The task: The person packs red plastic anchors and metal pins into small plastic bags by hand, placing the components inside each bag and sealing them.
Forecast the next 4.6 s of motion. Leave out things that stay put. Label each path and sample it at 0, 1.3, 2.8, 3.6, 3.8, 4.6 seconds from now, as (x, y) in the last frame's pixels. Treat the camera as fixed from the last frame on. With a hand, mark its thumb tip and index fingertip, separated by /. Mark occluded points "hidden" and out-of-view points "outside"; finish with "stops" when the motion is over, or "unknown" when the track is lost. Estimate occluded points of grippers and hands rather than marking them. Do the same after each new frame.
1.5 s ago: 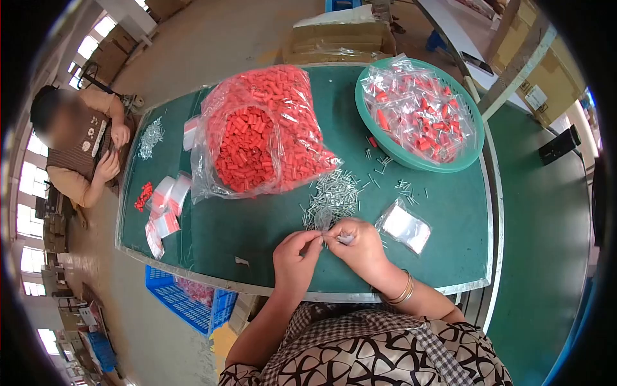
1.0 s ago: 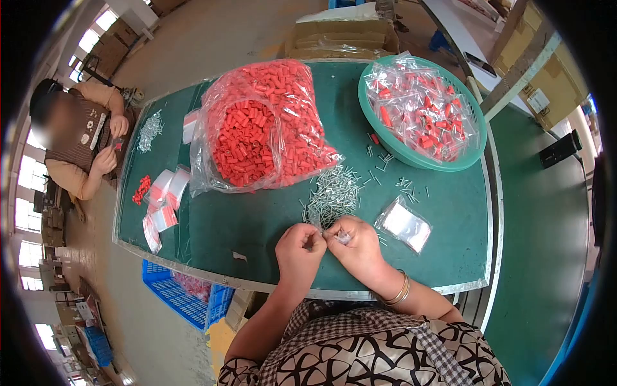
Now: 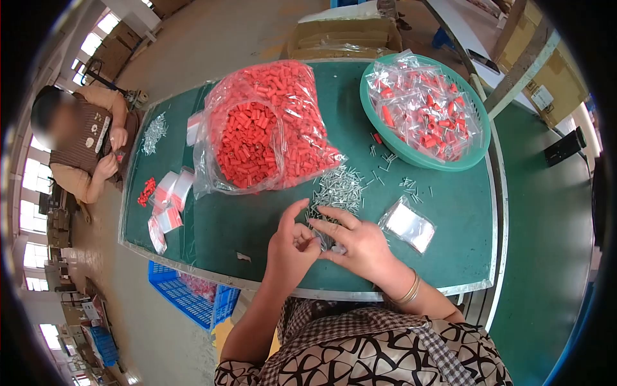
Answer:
small clear zip bag: (325, 241) (351, 237) (352, 234) (351, 239) (351, 237) (357, 231)
bunch of folded empty clear bags: (338, 249) (369, 240) stops
left hand: (313, 240)/(305, 202) (312, 216)/(314, 208) (329, 228)/(336, 217) (260, 159)/(257, 153) (247, 156)/(245, 152) (348, 236)/(345, 222)
right hand: (326, 256)/(316, 223) (343, 258)/(346, 227) (344, 251)/(348, 224) (342, 257)/(346, 230) (343, 255)/(346, 228) (342, 244)/(349, 215)

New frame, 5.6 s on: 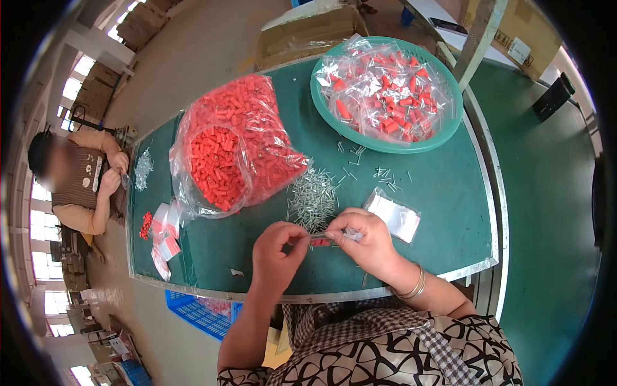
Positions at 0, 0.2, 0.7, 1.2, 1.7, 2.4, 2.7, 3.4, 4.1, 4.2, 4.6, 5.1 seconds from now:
small clear zip bag: (321, 239) (318, 238) (396, 128) hidden hidden hidden hidden hidden hidden hidden hidden hidden
small clear zip bag: hidden hidden hidden (324, 240) (287, 222) (306, 240) (303, 241) (306, 236) (304, 237) (304, 238) (304, 238) (307, 227)
bunch of folded empty clear bags: (353, 234) (353, 233) (442, 155) (333, 218) (346, 212) (328, 234) (327, 236) (335, 230) (333, 229) (334, 230) (336, 229) (331, 240)
left hand: (303, 239)/(302, 235) (299, 242)/(298, 239) (294, 247)/(295, 243) (312, 236)/(313, 233) (274, 228)/(279, 228) (295, 236)/(299, 232) (297, 235)/(300, 233) (297, 234)/(299, 230) (296, 233)/(297, 229) (298, 235)/(298, 229) (297, 231)/(291, 224) (303, 236)/(299, 234)
right hand: (330, 237)/(332, 232) (328, 236)/(331, 233) (411, 129)/(406, 121) (316, 219)/(304, 204) (327, 208)/(318, 201) (304, 238)/(311, 237) (301, 234)/(314, 240) (309, 230)/(312, 237) (309, 236)/(311, 233) (309, 238)/(313, 234) (311, 234)/(313, 236) (312, 239)/(316, 237)

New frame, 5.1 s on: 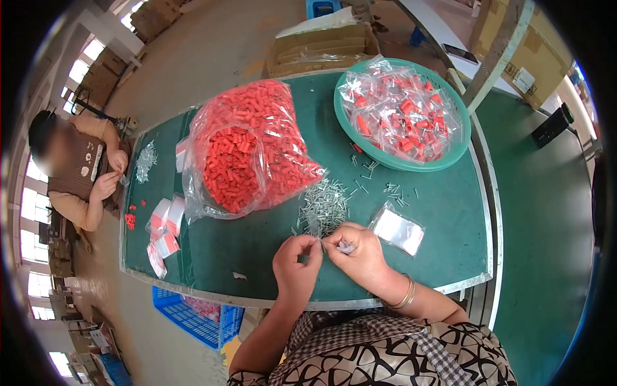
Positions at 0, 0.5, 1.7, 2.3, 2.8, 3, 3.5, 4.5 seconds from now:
small clear zip bag: (321, 234) (322, 236) (336, 251) (337, 253) (337, 249) stops
left hand: (316, 244)/(312, 241) (320, 243)/(310, 226) (298, 227)/(293, 222) (292, 224)/(291, 221) (307, 230)/(306, 226) (296, 228)/(295, 225) (308, 238)/(307, 227) (259, 190)/(256, 184)
right hand: (326, 247)/(331, 245) (328, 249)/(335, 247) (331, 270)/(327, 237) (334, 271)/(330, 238) (335, 269)/(331, 237) (335, 264)/(333, 233) (335, 263)/(332, 232) (332, 270)/(327, 236)

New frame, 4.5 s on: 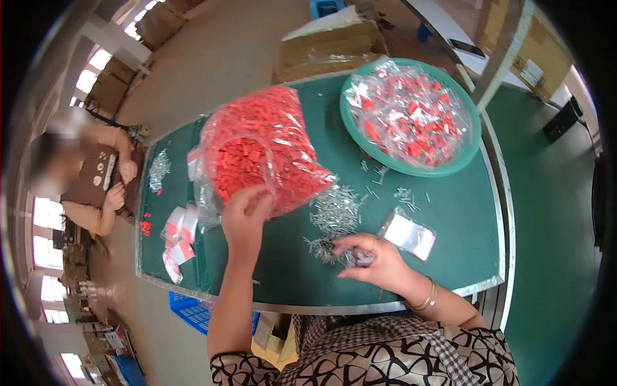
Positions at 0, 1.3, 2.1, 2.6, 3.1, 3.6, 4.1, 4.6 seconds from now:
small clear zip bag: (347, 256) (357, 261) (332, 265) (342, 265) (339, 266) (334, 268) hidden hidden
bunch of folded empty clear bags: (364, 257) (366, 263) (364, 262) (370, 260) (368, 261) (373, 262) (368, 250) (363, 240)
left hand: (269, 200)/(266, 194) (344, 273)/(341, 267) (320, 271)/(319, 266) (329, 269)/(324, 266) (328, 271)/(323, 271) (319, 270)/(315, 271) (317, 273)/(315, 270) (332, 256)/(330, 248)
right hand: (342, 277)/(337, 244) (344, 273)/(342, 238) (340, 265)/(337, 261) (347, 263)/(347, 259) (344, 263)/(348, 262) (347, 263)/(355, 263) (432, 147)/(428, 133) (342, 240)/(338, 219)

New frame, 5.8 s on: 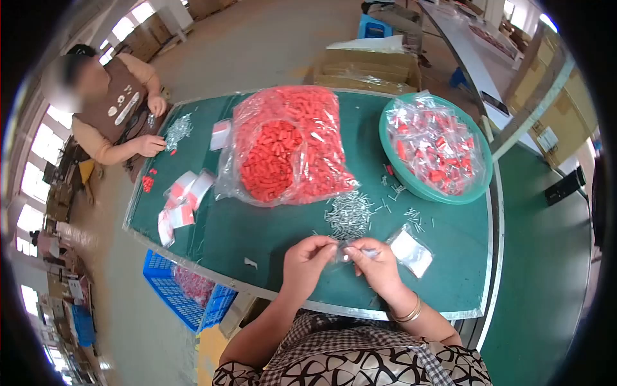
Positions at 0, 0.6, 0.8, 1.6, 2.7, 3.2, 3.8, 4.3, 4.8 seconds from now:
small clear zip bag: (341, 254) (342, 256) (343, 250) (340, 240) (351, 241) (344, 257) (348, 253) (353, 248) (350, 246)
bunch of folded empty clear bags: (370, 254) (369, 255) (374, 251) (368, 258) (361, 262) (355, 265) (363, 259) (367, 254) (365, 252)
left hand: (333, 248)/(334, 241) (336, 247)/(336, 247) (331, 245)/(330, 244) (340, 250)/(338, 245) (344, 249)/(343, 239) (335, 254)/(333, 221) (333, 219)/(335, 207) (321, 219)/(320, 213) (321, 231)/(322, 227)
right hand: (346, 252)/(346, 251) (344, 252)/(348, 258) (350, 247)/(346, 251) (350, 254)/(351, 251) (352, 257)/(357, 254) (343, 274)/(341, 241) (340, 269)/(344, 241) (344, 261)/(349, 235) (342, 261)/(347, 233)

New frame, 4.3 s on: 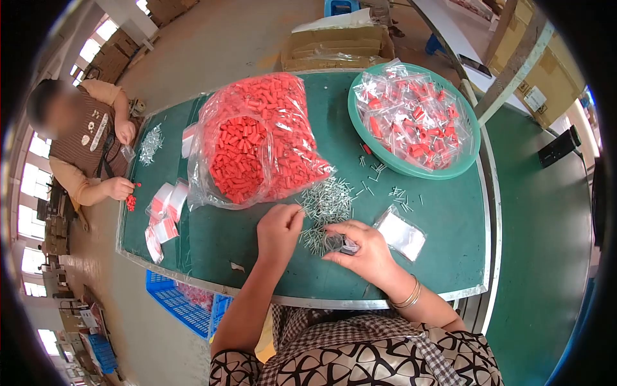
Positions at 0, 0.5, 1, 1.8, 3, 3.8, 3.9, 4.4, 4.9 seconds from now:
bunch of folded empty clear bags: (350, 246) (348, 245) (346, 248) (357, 242) (356, 245) (352, 250) (355, 248) (361, 244) (363, 242)
left hand: (299, 214)/(297, 208) (299, 228)/(300, 222) (323, 249)/(323, 240) (264, 206)/(264, 201) (317, 247)/(328, 229) (334, 252)/(333, 245) (325, 248)/(325, 244) (320, 245)/(319, 239) (311, 246)/(311, 243)
right hand: (326, 257)/(329, 229) (325, 257)/(326, 226) (324, 259)/(324, 230) (332, 253)/(333, 221) (328, 262)/(326, 227) (330, 256)/(332, 217) (333, 252)/(334, 220) (335, 246)/(335, 241) (340, 243)/(341, 241)

